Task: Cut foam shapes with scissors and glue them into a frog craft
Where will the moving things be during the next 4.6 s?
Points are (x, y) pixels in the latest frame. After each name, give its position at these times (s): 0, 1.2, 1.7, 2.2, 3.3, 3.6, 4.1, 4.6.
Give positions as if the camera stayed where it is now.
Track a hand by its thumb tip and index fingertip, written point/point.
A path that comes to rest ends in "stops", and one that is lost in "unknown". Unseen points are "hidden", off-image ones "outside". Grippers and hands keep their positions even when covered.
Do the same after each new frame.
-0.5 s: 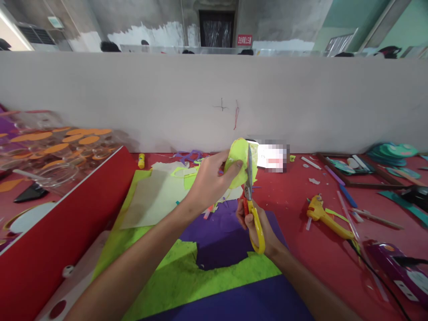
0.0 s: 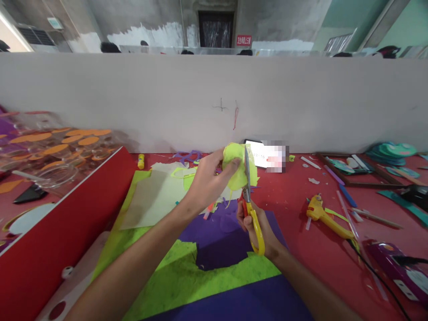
lime green curved foam cutout: (236, 163) (241, 169) (240, 169) (237, 170) (240, 176) (240, 174) (239, 174) (236, 171)
left hand: (241, 159)/(233, 170) (240, 159)/(232, 174) (238, 159)/(232, 173) (235, 159)/(232, 172) (239, 165)/(231, 178) (239, 163)/(237, 176) (237, 165)/(226, 176) (238, 162)/(228, 174)

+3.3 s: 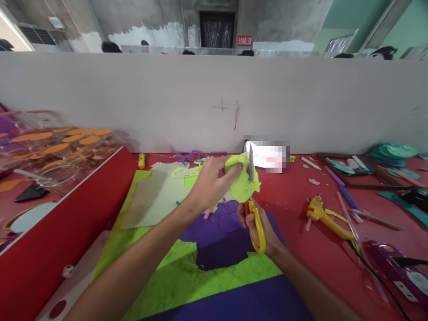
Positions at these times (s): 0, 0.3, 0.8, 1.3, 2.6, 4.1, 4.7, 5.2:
lime green curved foam cutout: (241, 176) (240, 174) (239, 174) (237, 171) (227, 156) (229, 160) stops
ragged lime green foam offcut: hidden hidden hidden hidden hidden (233, 184) (235, 184) (225, 206)
left hand: (240, 165)/(232, 178) (240, 164)/(238, 177) (238, 165)/(226, 176) (239, 162)/(228, 174) (232, 155)/(222, 167) (233, 162)/(225, 174) (232, 162)/(222, 172) (232, 160)/(228, 165)

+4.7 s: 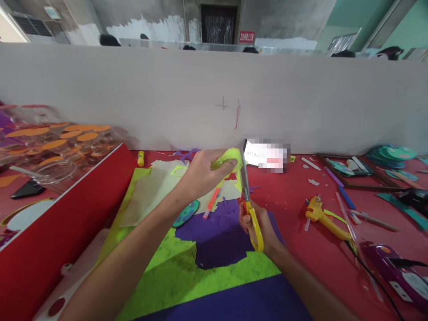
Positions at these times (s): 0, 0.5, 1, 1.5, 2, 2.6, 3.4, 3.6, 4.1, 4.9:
scissors with yellow and red handles: (247, 200) (252, 199) (257, 199) (267, 199) (270, 197) (249, 198) (251, 197) (251, 197) (248, 198) (246, 199)
lime green curved foam cutout: (230, 159) (230, 159) (236, 195) (237, 204) (242, 185) (227, 151) (230, 159) (229, 156) (227, 157) (225, 143)
ragged lime green foam offcut: (236, 185) (225, 205) stops
left hand: (233, 162)/(223, 172) (233, 160)/(228, 165) (237, 194)/(241, 192) (235, 225)/(239, 210) (253, 195)/(252, 200) (238, 166)/(233, 176) (246, 170)/(240, 179) (243, 168)/(238, 180) (240, 165)/(236, 177) (236, 159)/(227, 174)

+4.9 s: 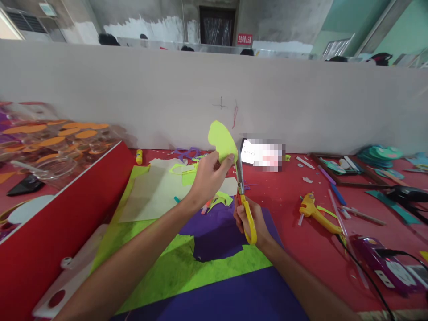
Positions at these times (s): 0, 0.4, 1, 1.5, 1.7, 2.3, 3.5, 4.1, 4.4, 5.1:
lime green curved foam cutout: (223, 141) (223, 140) (222, 139) (224, 143) (229, 143) (229, 145) (235, 151) (236, 150) (239, 151) (233, 147)
left hand: (232, 156)/(224, 170) (232, 154)/(225, 169) (231, 154)/(225, 168) (232, 156)/(225, 170) (234, 159)/(223, 171) (233, 159)/(223, 172) (240, 167)/(226, 177) (241, 166)/(224, 176) (241, 167)/(229, 177) (231, 163)/(223, 166)
right hand: (238, 205)/(237, 211) (238, 204)/(237, 214) (232, 206)/(236, 215) (239, 205)/(233, 211) (240, 204)/(233, 209) (240, 203)/(238, 210) (245, 204)/(234, 207) (243, 202)/(239, 209) (245, 201)/(239, 207) (244, 197)/(238, 208)

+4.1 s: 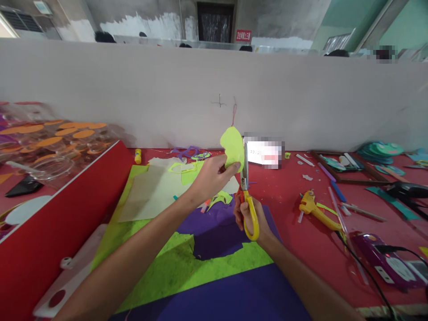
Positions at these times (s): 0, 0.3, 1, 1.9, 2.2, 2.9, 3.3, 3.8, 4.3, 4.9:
lime green curved foam cutout: (234, 148) (237, 149) (232, 145) (239, 151) (237, 150) (232, 143) (220, 148) (220, 149) (222, 153) (214, 150)
left hand: (239, 164)/(222, 174) (239, 165)/(227, 175) (230, 161)/(222, 165) (230, 161)/(231, 149) (228, 160)/(225, 159) (228, 154)/(224, 163) (229, 155)/(227, 149) (229, 156)/(227, 157) (226, 162)/(227, 162) (218, 156)/(216, 157)

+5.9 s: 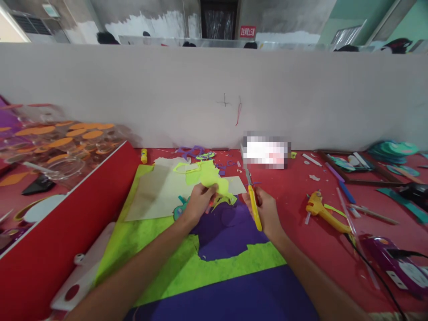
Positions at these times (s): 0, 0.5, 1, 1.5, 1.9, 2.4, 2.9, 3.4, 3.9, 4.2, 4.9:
scissors with yellow and red handles: (251, 188) (272, 207) (288, 219) stops
lime green curved foam cutout: (213, 178) (219, 189) (228, 200) (247, 183) (248, 183) (232, 194) (230, 198) (233, 198) (237, 214) (237, 213) (236, 200)
ragged lime green foam offcut: (226, 196) (226, 196) (226, 196) (228, 197) (189, 171) (185, 170) stops
left hand: (219, 184)/(214, 196) (221, 192)/(222, 198) (228, 200)/(227, 207) (222, 200)/(224, 201) (192, 173)/(188, 167) (221, 194)/(223, 179) (225, 197)/(227, 195) (223, 195)/(226, 192) (232, 217)/(231, 206) (233, 218)/(233, 208) (227, 202)/(228, 203)
right hand: (241, 192)/(251, 201) (272, 215)/(283, 217) (232, 201)/(232, 199) (251, 182)/(253, 187) (252, 182)/(253, 188) (240, 193)/(237, 194) (238, 194)/(238, 194) (243, 192)/(244, 193) (246, 206)/(245, 206) (245, 204)/(244, 205) (246, 190)/(245, 192)

